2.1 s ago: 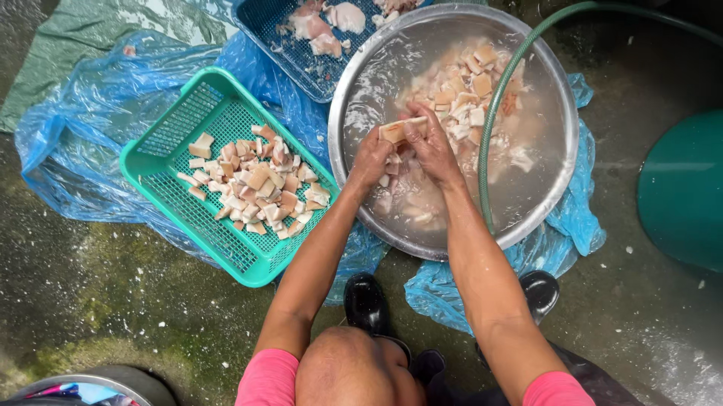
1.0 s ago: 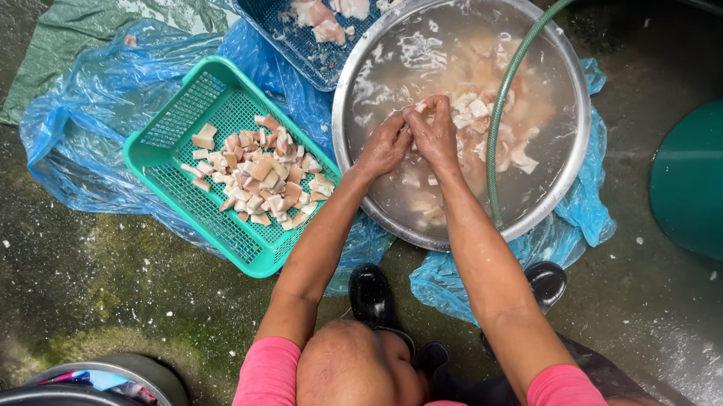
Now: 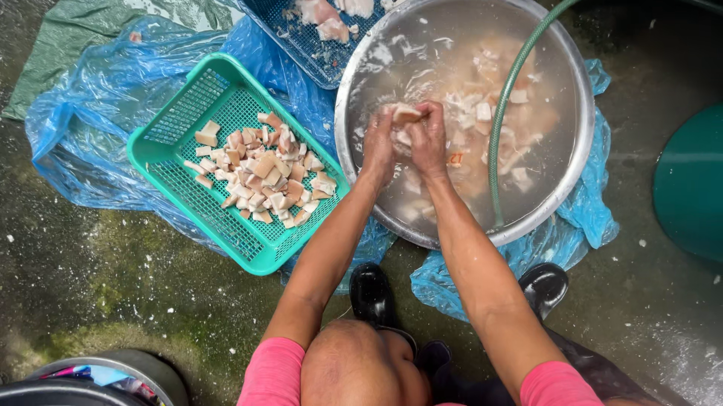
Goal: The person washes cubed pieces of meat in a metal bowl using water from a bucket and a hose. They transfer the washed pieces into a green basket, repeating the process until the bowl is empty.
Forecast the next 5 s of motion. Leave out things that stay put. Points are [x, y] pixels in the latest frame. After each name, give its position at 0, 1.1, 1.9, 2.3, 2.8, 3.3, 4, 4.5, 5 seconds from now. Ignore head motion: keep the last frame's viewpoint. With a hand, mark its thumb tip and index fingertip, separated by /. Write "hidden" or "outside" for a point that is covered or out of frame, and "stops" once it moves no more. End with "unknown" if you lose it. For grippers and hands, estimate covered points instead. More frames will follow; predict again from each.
handful of cubed meat: [403, 123] [368, 115] [238, 153] hidden hidden hidden hidden hidden hidden
heap of wet cubed meat: [479, 113] [479, 113] [479, 113] [479, 113] [479, 113] [459, 105] [457, 133] [473, 119] [449, 146]
left hand: [386, 115]/[394, 110] [371, 110]/[370, 98] [285, 158]/[256, 140] [426, 161]/[408, 137] [423, 170]/[413, 174] [418, 199]/[405, 165] [397, 154]/[395, 142] [393, 130]/[389, 130] [395, 107]/[399, 118]
right hand: [410, 127]/[412, 120] [384, 109]/[382, 102] [352, 154]/[346, 138] [404, 213]/[422, 176] [440, 223]/[474, 181] [432, 215]/[447, 187] [424, 92]/[444, 71] [420, 158]/[420, 140] [475, 59]/[472, 41]

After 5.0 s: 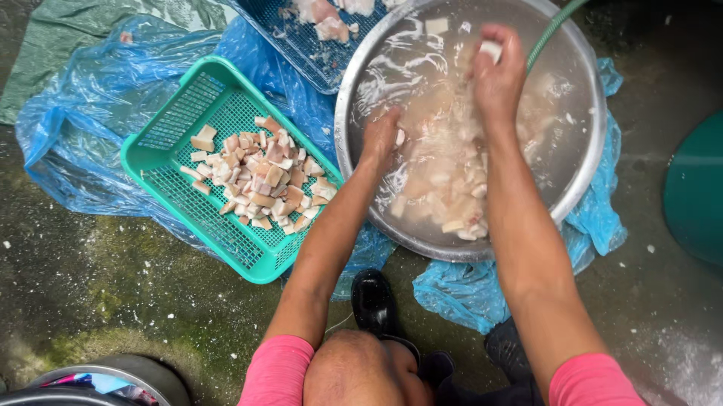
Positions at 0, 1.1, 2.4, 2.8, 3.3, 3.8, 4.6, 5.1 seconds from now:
handful of cubed meat: [490, 52] [327, 153] hidden hidden hidden hidden hidden hidden
heap of wet cubed meat: [452, 152] [464, 138] [466, 125] [470, 129] [468, 137] [465, 154] [465, 152] [481, 123]
left hand: [397, 109]/[401, 119] [314, 145]/[319, 141] [453, 145]/[409, 123] [433, 149]/[438, 140] [442, 149]/[438, 146] [434, 140]/[432, 141] [418, 133]/[402, 127] [379, 119]/[389, 112]
right hand: [480, 62]/[478, 43] [333, 140]/[327, 129] [442, 69]/[462, 37] [444, 79]/[448, 50] [432, 68]/[450, 36] [417, 72]/[411, 36] [412, 109]/[404, 98] [426, 161]/[410, 149]

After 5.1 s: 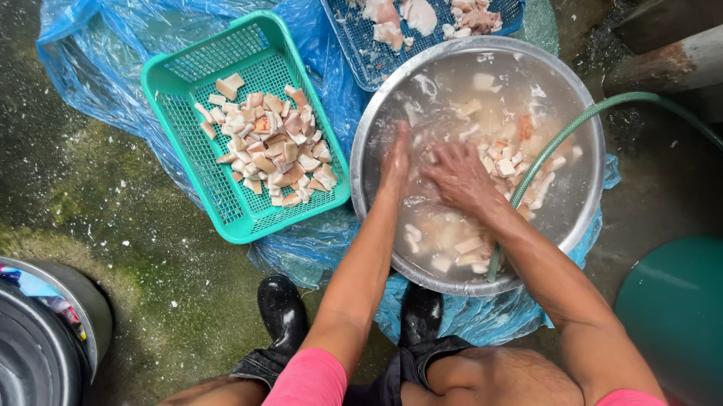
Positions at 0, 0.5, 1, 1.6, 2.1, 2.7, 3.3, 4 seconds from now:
handful of cubed meat: hidden [515, 88] [426, 106] [359, 123] [226, 162] hidden hidden hidden
heap of wet cubed meat: [491, 169] [464, 174] [462, 177] [462, 177] [462, 177] [462, 177] [471, 177] [462, 159]
left hand: [401, 133]/[410, 130] [394, 127]/[404, 122] [409, 93]/[415, 89] [348, 129]/[350, 115] [231, 166]/[229, 159] [465, 174]/[438, 125] [443, 188]/[411, 154] [439, 189]/[409, 163]
right hand: [428, 186]/[418, 170] [505, 91]/[502, 74] [425, 92]/[423, 87] [380, 107]/[363, 99] [241, 154]/[230, 153] [465, 120]/[508, 83] [495, 113]/[498, 116] [484, 96]/[502, 91]

